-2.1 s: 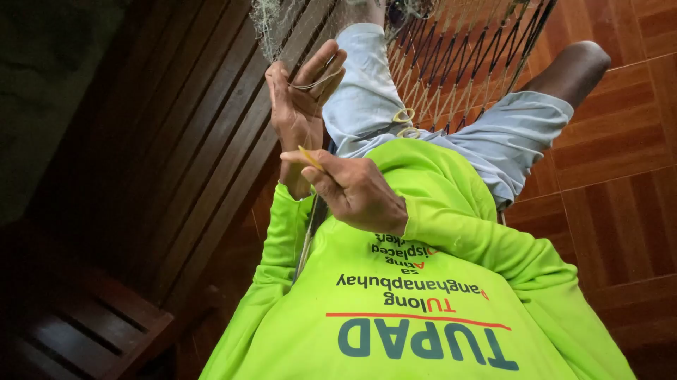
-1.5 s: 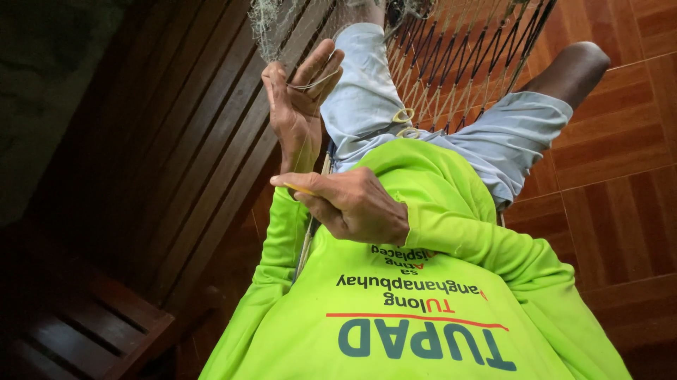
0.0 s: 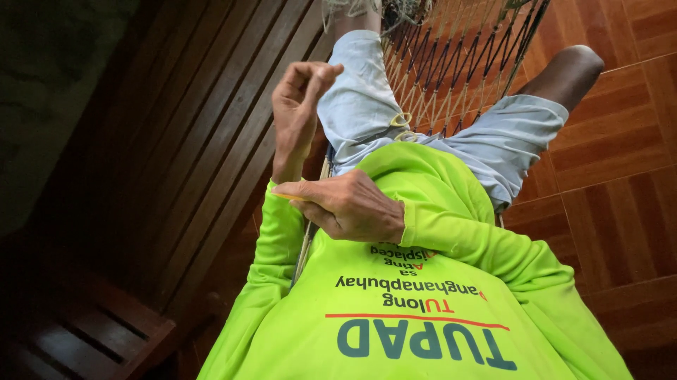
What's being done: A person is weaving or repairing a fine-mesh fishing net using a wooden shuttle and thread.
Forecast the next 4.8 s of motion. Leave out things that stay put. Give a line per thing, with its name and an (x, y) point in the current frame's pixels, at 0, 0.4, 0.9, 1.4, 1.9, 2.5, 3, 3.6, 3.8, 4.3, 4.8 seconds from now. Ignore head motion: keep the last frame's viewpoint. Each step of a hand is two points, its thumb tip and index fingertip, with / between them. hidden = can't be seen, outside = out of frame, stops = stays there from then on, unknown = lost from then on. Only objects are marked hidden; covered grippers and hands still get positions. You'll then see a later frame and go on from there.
yellow wooden netting shuttle: (294, 197) (297, 206) (328, 221) (369, 147) (374, 26) (401, 41) (405, 39) (401, 36) (398, 38) (382, 52) (391, 133)
fine-mesh fishing net with thread: (344, 8) (339, 9) (351, 6) (286, 23) (319, 12) (279, 14) (237, 31) (266, 15) (270, 18) (263, 31) (250, 47)
left hand: (324, 74)/(326, 75) (298, 22)/(315, 28) outside (262, 35)/(268, 41) (273, 53)/(294, 38) (277, 49)/(298, 44) (225, 64)/(230, 47) (287, 44)/(305, 57) (287, 50)/(305, 69) (281, 67)/(280, 96) (257, 66)/(262, 89)
right hand: (296, 203)/(274, 189) (304, 213)/(286, 204) (319, 224)/(309, 223) (352, 148)/(351, 152) (361, 30)/(339, 24) (379, 47)/(361, 49) (380, 45)/(367, 49) (380, 41)/(373, 51) (378, 44)/(373, 54) (362, 60)/(353, 74) (372, 152)/(379, 169)

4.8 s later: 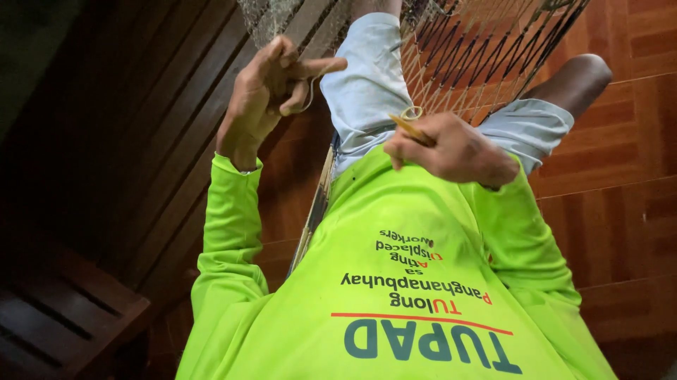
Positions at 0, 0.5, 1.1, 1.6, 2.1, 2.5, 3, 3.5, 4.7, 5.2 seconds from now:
yellow wooden netting shuttle: (413, 130) (614, 177) (579, 72) (447, 75) (415, 37) (458, 48) (463, 59) (485, 82) (477, 82) (466, 89)
fine-mesh fishing net with thread: (273, 17) (261, 23) (247, 16) (315, 19) (311, 5) (269, 9) (423, 33) (434, 52) (433, 48) (429, 49)
left hand: (280, 40)/(281, 67) (265, 28)/(272, 56) (245, 48)/(262, 63) (312, 58)/(314, 37) (317, 62)/(324, 66) (255, 48)/(261, 33) (282, 25)/outside (394, 55)/(410, 41) (387, 58)/(419, 47) (378, 74)/(385, 51)
right hand: (391, 148)/(395, 166) (555, 180)/(572, 188) (573, 76)/(554, 84) (445, 96)/(424, 87) (381, 48)/(364, 46) (421, 45)/(405, 40) (422, 56)/(407, 55) (446, 77)/(430, 74) (435, 82)/(422, 84) (429, 86)/(417, 88)

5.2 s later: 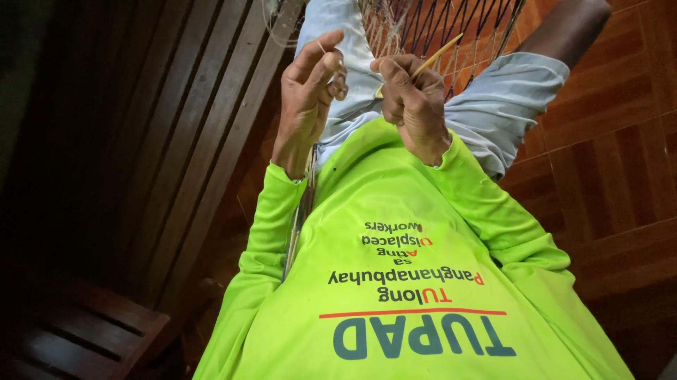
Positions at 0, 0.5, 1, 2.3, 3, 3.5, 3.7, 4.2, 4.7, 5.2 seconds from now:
yellow wooden netting shuttle: (427, 62) (425, 66) (396, 54) (313, 83) (313, 80) (303, 75) (310, 68) (289, 58) (277, 41) (273, 86)
fine-mesh fishing net with thread: (381, 25) (374, 28) (274, 32) (266, 33) (266, 25) (264, 21) (266, 19) (271, 13) (270, 14) (264, 26)
left hand: (332, 63)/(338, 36) (328, 54)/(334, 45) (292, 79)/(295, 72) (283, 86)/(285, 79) (292, 84)/(295, 77) (291, 80)/(297, 70) (307, 77)/(312, 72) (305, 64)/(313, 62) (262, 43)/(275, 41) (278, 105)/(256, 82)
right hand: (388, 66)/(377, 70) (388, 70)/(375, 73) (354, 63)/(344, 65) (333, 93)/(321, 90) (334, 90)/(325, 82) (319, 86)/(319, 78) (331, 86)/(320, 75) (332, 58)/(334, 77) (352, 87)/(346, 85) (322, 107)/(314, 109)

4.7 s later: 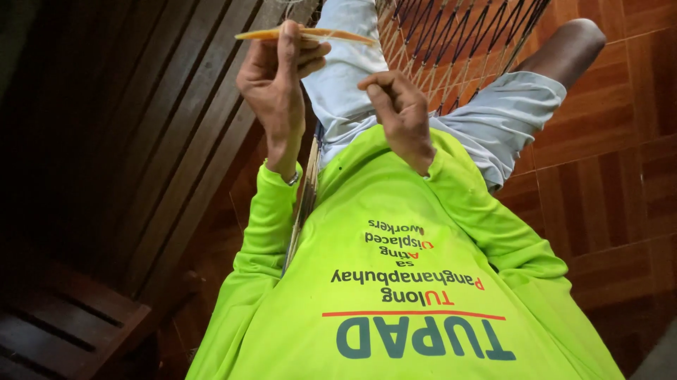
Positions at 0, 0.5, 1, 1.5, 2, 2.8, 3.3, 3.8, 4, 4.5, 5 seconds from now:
yellow wooden netting shuttle: (305, 34) (295, 78) (287, 87) (332, 102) (297, 95) (220, 35) (212, 20) (214, 28) (224, 68) (220, 91) (274, 104)
fine-mesh fishing net with thread: (298, 6) (291, 19) outside outside outside (267, 8) (254, 2) (266, 6) (307, 4) (296, 12) (301, 15)
left hand: (291, 35)/(302, 34) (297, 99)/(280, 72) (276, 119)/(267, 94) (325, 123)/(323, 111) (338, 93)/(336, 78) (235, 26)/(257, 43) (226, 11)/(245, 23) (229, 18)/(246, 37) (245, 62)/(263, 80) (245, 78)/(267, 94) (317, 100)/(325, 94)
right hand: (369, 89)/(362, 86) (337, 105)/(329, 106) (330, 99)/(321, 86) (345, 76)/(333, 81) (345, 92)/(335, 96) (389, 127)/(380, 129) (423, 117)/(419, 121) (422, 123)/(414, 127) (407, 128)/(406, 132) (368, 110)/(366, 112) (344, 106)/(343, 107)

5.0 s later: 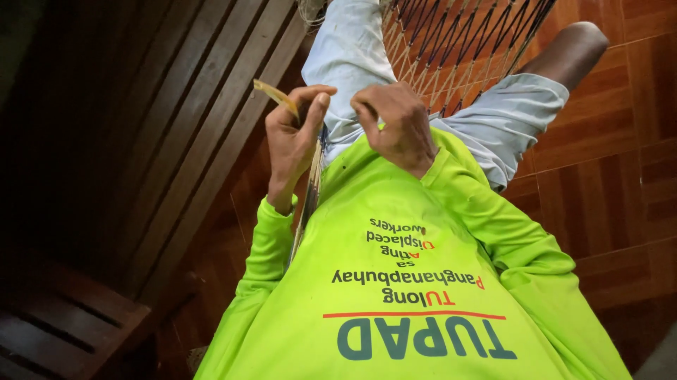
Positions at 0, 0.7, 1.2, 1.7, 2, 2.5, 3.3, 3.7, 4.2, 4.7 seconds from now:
yellow wooden netting shuttle: (284, 100) (296, 144) (241, 137) (245, 126) (251, 109) (279, 141) (277, 152) (270, 129) (302, 156) (275, 157)
fine-mesh fishing net with thread: (312, 11) (305, 14) (292, 19) (295, 21) (290, 26) (300, 22) (299, 12) (298, 18) stops
left hand: (327, 97)/(335, 90) (329, 109)/(331, 102) (282, 108)/(293, 108) (292, 112)/(303, 116) (310, 113)/(312, 125) (316, 114)/(317, 113) (319, 118)/(325, 119) (317, 117)/(324, 122) (325, 124)/(326, 121) (322, 122)/(327, 122)
right hand: (352, 103)/(351, 104) (334, 104)/(340, 106) (341, 88)/(335, 96) (314, 103)/(303, 107) (312, 121)/(282, 108) (326, 119)/(327, 117) (321, 98)/(325, 104) (320, 117)/(304, 103) (333, 118)/(335, 122) (315, 105)/(313, 109)

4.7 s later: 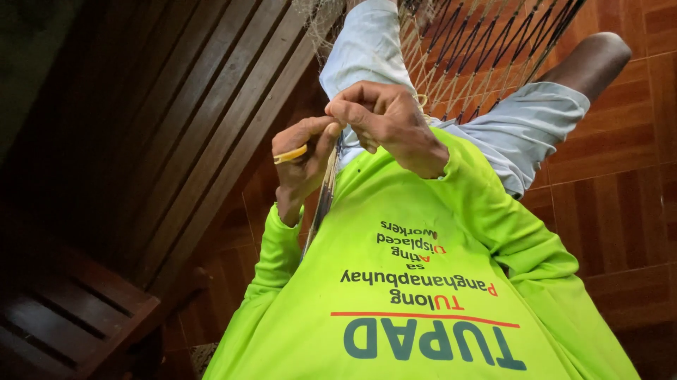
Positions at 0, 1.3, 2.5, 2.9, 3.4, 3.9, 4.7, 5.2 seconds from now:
yellow wooden netting shuttle: (292, 154) (286, 114) (296, 116) (292, 114) (289, 112) (307, 62) (266, 101) (264, 105)
fine-mesh fishing net with thread: (319, 19) (323, 20) (328, 20) (330, 19) (333, 16) (338, 15) (307, 15) (341, 8)
left hand: (339, 122)/(344, 122) (334, 117)/(341, 125) (345, 117)/(349, 126) (341, 113)/(346, 119) (343, 112)/(343, 94) (336, 70)/(370, 43) (308, 92)/(319, 83) (317, 104)/(319, 109)
right hand: (334, 105)/(331, 109) (356, 114)/(352, 112) (356, 117)/(355, 114) (357, 116)/(356, 116) (379, 104)/(371, 103) (398, 98)/(392, 99) (405, 83)/(399, 80) (410, 80)/(398, 80)

